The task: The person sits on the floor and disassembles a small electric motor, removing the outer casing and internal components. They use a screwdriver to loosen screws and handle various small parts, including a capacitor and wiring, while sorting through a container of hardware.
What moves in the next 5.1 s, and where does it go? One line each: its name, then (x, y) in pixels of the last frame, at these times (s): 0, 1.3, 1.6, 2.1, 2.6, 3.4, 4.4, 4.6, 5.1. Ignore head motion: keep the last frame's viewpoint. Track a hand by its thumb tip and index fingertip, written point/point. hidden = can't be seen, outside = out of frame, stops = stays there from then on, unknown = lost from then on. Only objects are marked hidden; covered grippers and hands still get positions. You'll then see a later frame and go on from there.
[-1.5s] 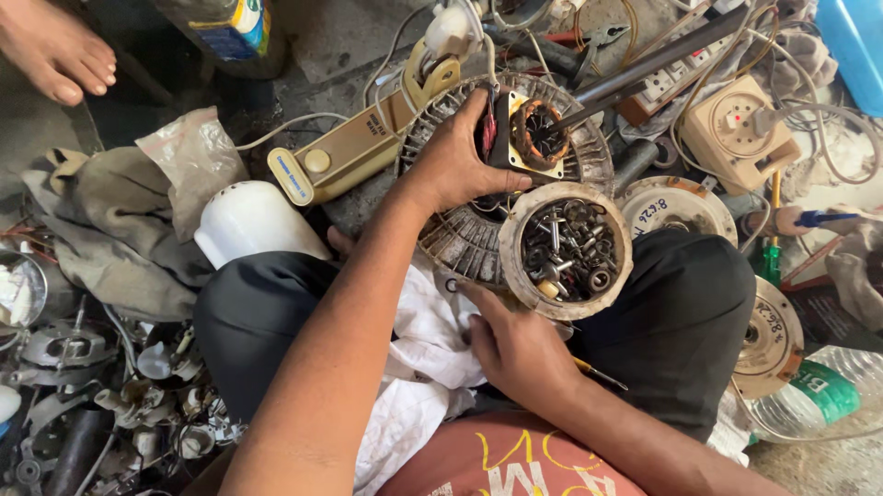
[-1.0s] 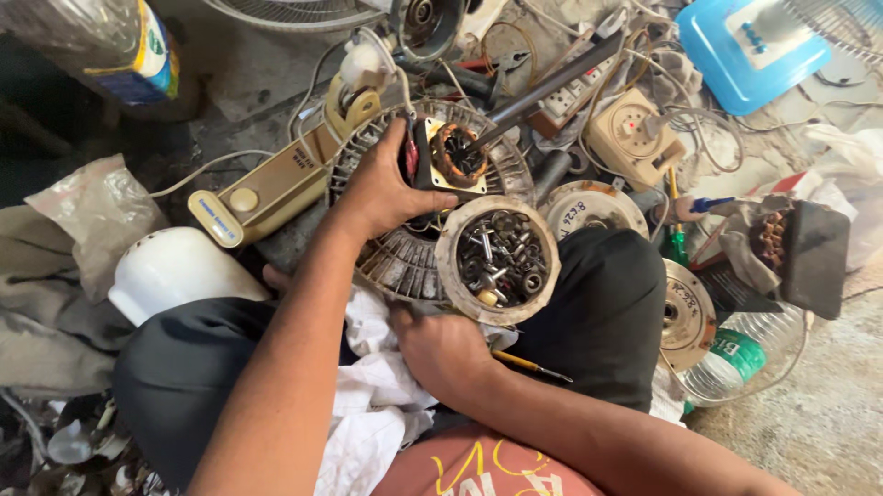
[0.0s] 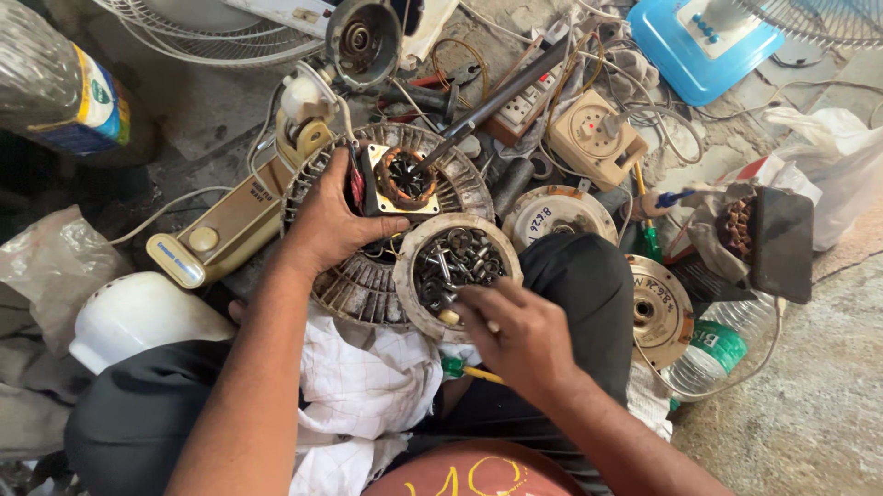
left hand: (408, 224)/(380, 160) (414, 222)/(383, 152) (410, 223)/(384, 156) (412, 222)/(385, 156) (417, 220)/(376, 143) (422, 222)/(383, 140) (407, 225)/(380, 159) stops
right hand: (462, 307)/(466, 292) (533, 242)/(528, 251) (539, 241)/(527, 246) (525, 210)/(516, 203) (431, 182)/(431, 164) (442, 172)/(442, 153) (618, 297)/(608, 284) (622, 294)/(617, 284) (611, 286)/(618, 279)

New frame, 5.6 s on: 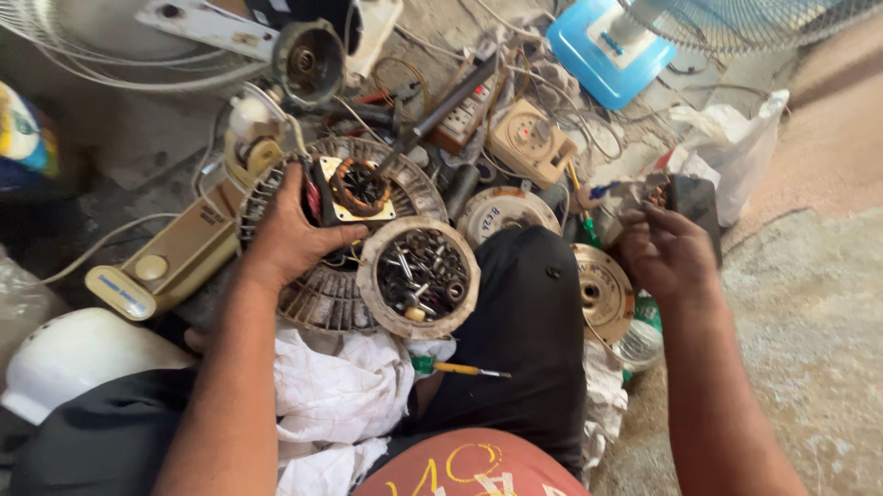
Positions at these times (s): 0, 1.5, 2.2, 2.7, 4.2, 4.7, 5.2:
small electric motor with shaft and capacitor: (350, 190) (364, 182) (366, 182) (366, 183) (361, 184) (354, 186) (353, 187)
left hand: (365, 232)/(334, 172) (375, 227)/(336, 160) (378, 227)/(333, 157) (377, 228)/(339, 164) (374, 230)/(319, 155) (369, 230)/(331, 165) (369, 230)/(329, 157)
right hand: (643, 213)/(635, 206) (423, 156)/(423, 138) (434, 148)/(419, 124) (395, 167)/(380, 161) (596, 248)/(590, 229) (564, 271)/(566, 261) (579, 256)/(576, 250)

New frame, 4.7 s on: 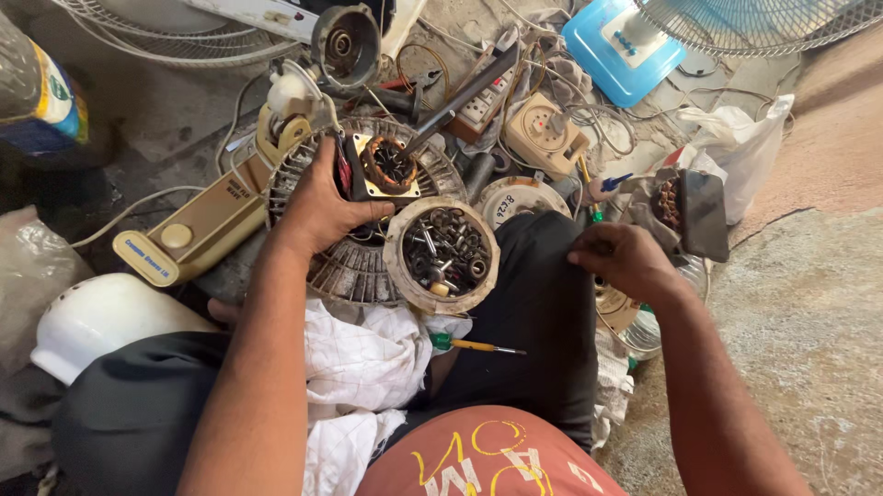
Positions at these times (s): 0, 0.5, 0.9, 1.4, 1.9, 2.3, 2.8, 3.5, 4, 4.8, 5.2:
small electric motor with shaft and capacitor: (378, 167) (377, 168) (380, 168) (383, 167) (383, 167) (384, 167) (384, 167) (364, 140) (367, 156) (351, 167) (353, 164)
left hand: (391, 210)/(356, 145) (391, 211)/(355, 137) (394, 210)/(360, 140) (393, 211)/(358, 143) (394, 209)/(357, 144) (396, 208)/(359, 144) (396, 208)/(359, 143) (380, 168)/(360, 124) (361, 163)/(360, 141) (341, 174)/(344, 146) (341, 171)/(340, 145)
right hand: (575, 259)/(577, 251) (591, 245)/(588, 240) (521, 247)/(525, 243) (472, 227)/(481, 221) (472, 234)/(480, 226) (488, 224)/(479, 215) (505, 215)/(503, 203) (514, 188)/(511, 178) (445, 162)/(442, 115) (365, 115)/(360, 93) (384, 102)/(362, 66)

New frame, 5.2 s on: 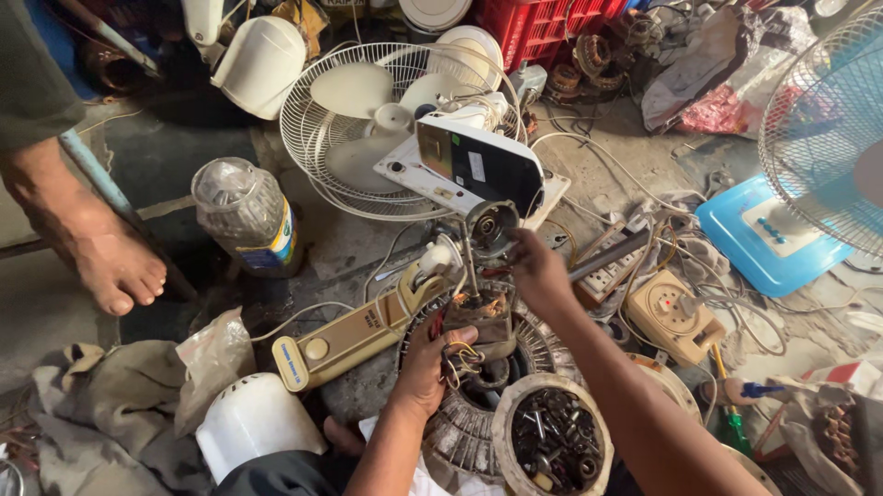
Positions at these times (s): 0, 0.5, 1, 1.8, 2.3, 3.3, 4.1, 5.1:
small electric motor with shaft and capacitor: (479, 325) (493, 331) (496, 324) (504, 325) (529, 317) (393, 410) (382, 415) (376, 443)
round grey metal motor end cover: (491, 227) (491, 227) (491, 227) (491, 227) (492, 230) (244, 308) (247, 333) (246, 335)
left hand: (467, 332)/(470, 303) (485, 334)/(486, 305) (488, 331)/(487, 302) (454, 301)/(496, 304) (504, 213)/(471, 207) (215, 307)/(211, 290) (226, 332)/(226, 311) (246, 358)/(226, 317)
right hand: (515, 268)/(502, 235) (541, 292)/(490, 264) (551, 325)/(528, 260) (502, 361)/(535, 280) (537, 338)/(542, 290) (442, 438)/(393, 374) (431, 425)/(385, 377) (408, 431)/(363, 391)

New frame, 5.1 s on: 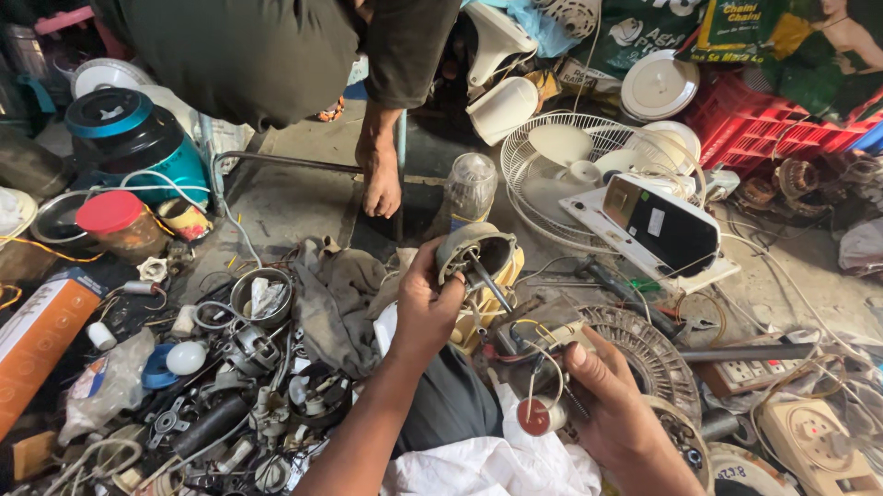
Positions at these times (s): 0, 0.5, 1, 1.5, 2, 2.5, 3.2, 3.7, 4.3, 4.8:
small electric motor with shaft and capacitor: (538, 354) (534, 346) (540, 353) (556, 362) (549, 363) (544, 367) (545, 359) (551, 335) (559, 323) (549, 336)
round grey metal motor end cover: (475, 255) (476, 249) (475, 248) (481, 252) (482, 253) (483, 254) (485, 257) (518, 287) (516, 278) (521, 278)
left hand: (459, 274)/(460, 243) (464, 269)/(462, 236) (464, 273)/(458, 233) (475, 265)/(469, 248) (476, 263)/(467, 244) (477, 265)/(468, 245) (482, 281)/(477, 256) (495, 331)/(514, 267) (519, 368)/(507, 347) (480, 286)/(479, 251)
right hand: (576, 344)/(533, 324) (584, 334)/(537, 327) (601, 334)/(560, 335) (602, 373)/(604, 341) (605, 370)/(557, 352) (608, 371)/(548, 363) (601, 354)/(544, 339) (626, 333)/(570, 321) (624, 313)/(570, 319) (604, 320)/(561, 318)

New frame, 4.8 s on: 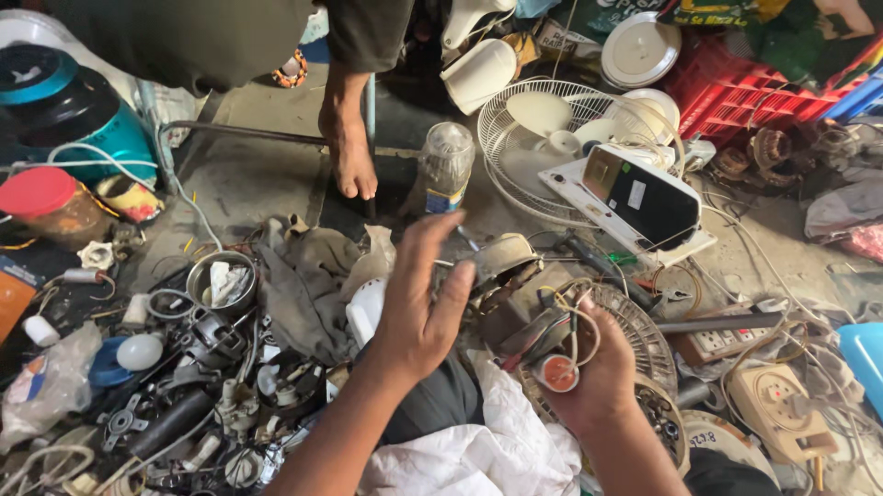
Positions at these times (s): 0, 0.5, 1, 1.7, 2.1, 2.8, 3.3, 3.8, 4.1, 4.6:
small electric motor with shaft and capacitor: (531, 317) (539, 301) (533, 300) (509, 280) (487, 272) (476, 247) (477, 248) (487, 252) (480, 252) (510, 247)
round grey metal motor end cover: (502, 259) (528, 258) (519, 256) (491, 248) (471, 242) (448, 225) (451, 226) (461, 229) (457, 226) (486, 221)
left hand: (460, 270)/(457, 231) (512, 262)/(532, 238) (501, 268)/(519, 237) (513, 283)/(487, 222) (488, 277)/(472, 218) (479, 245)/(439, 196) (487, 250)/(443, 197) (493, 252)/(450, 197) (485, 255)/(444, 201) (518, 252)/(476, 200)
right hand: (587, 299)/(543, 298) (587, 299)/(539, 282) (585, 291)/(541, 283) (567, 262)/(523, 261) (568, 229)/(504, 220) (531, 287)/(534, 281) (535, 277)/(518, 298) (535, 283)/(529, 296) (531, 288)/(541, 302) (564, 301)/(551, 281)

